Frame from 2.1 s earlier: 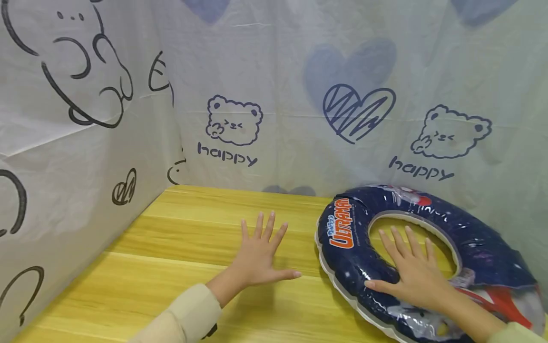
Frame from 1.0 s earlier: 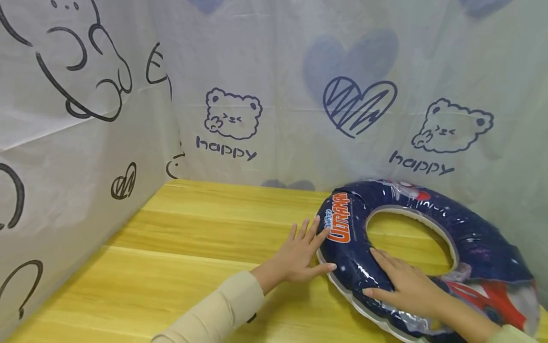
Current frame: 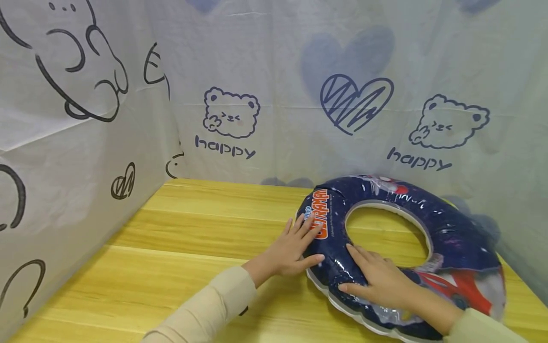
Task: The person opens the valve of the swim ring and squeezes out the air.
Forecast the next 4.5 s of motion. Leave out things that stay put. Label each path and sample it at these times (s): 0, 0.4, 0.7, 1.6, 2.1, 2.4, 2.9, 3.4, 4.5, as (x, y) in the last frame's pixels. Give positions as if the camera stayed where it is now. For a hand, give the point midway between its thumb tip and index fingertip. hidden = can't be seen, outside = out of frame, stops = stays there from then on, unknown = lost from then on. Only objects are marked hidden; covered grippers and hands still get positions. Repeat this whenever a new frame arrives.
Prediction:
navy and white inflatable swim ring: (398, 258) (388, 257) (379, 255) (356, 251) (338, 250) (324, 248) (309, 248) (298, 246) (297, 247)
left hand: (319, 235) (313, 234) (308, 234) (291, 238) (272, 237) (260, 237) (246, 238) (234, 235) (217, 237)
right hand: (336, 259) (329, 261) (321, 261) (304, 261) (326, 260) (339, 259) (352, 258) (349, 266) (371, 250)

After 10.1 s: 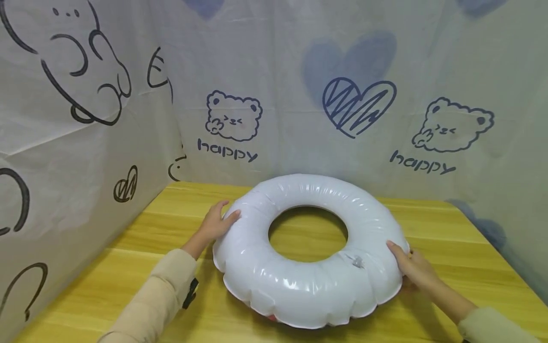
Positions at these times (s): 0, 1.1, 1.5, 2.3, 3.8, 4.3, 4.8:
navy and white inflatable swim ring: (311, 248) (309, 248) (309, 247) (318, 242) stops
left hand: (234, 204) (265, 247) (265, 246) (254, 230) (242, 209) (246, 208) (274, 232)
right hand: (388, 242) (362, 233) (364, 236) (367, 246) (359, 264) (356, 258) (347, 245)

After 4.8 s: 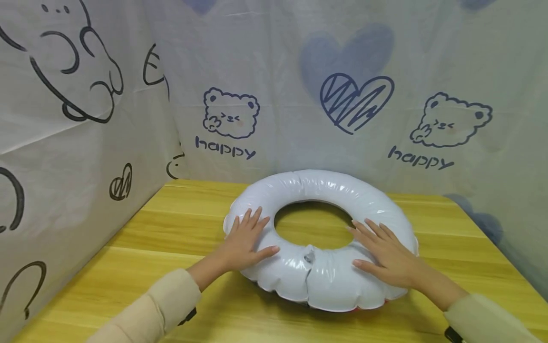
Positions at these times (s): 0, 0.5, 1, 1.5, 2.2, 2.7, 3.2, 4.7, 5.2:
left hand: (272, 229) (287, 245) (285, 243) (280, 239) (284, 241) (282, 243) (282, 245) unknown
right hand: (345, 241) (339, 247) (338, 253) (333, 256) (302, 245) (294, 248) (291, 249) (307, 231) (319, 251)

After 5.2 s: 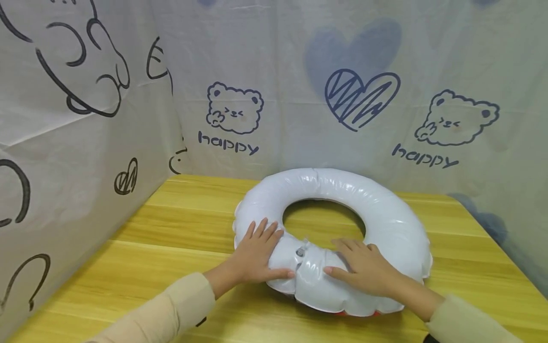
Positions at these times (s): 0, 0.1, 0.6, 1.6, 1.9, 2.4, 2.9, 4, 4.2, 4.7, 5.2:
left hand: (286, 246) (287, 247) (290, 250) (301, 257) (297, 247) (299, 243) (298, 246) stops
right hand: (323, 249) (323, 254) (330, 255) (350, 252) (346, 244) (342, 246) (341, 248) stops

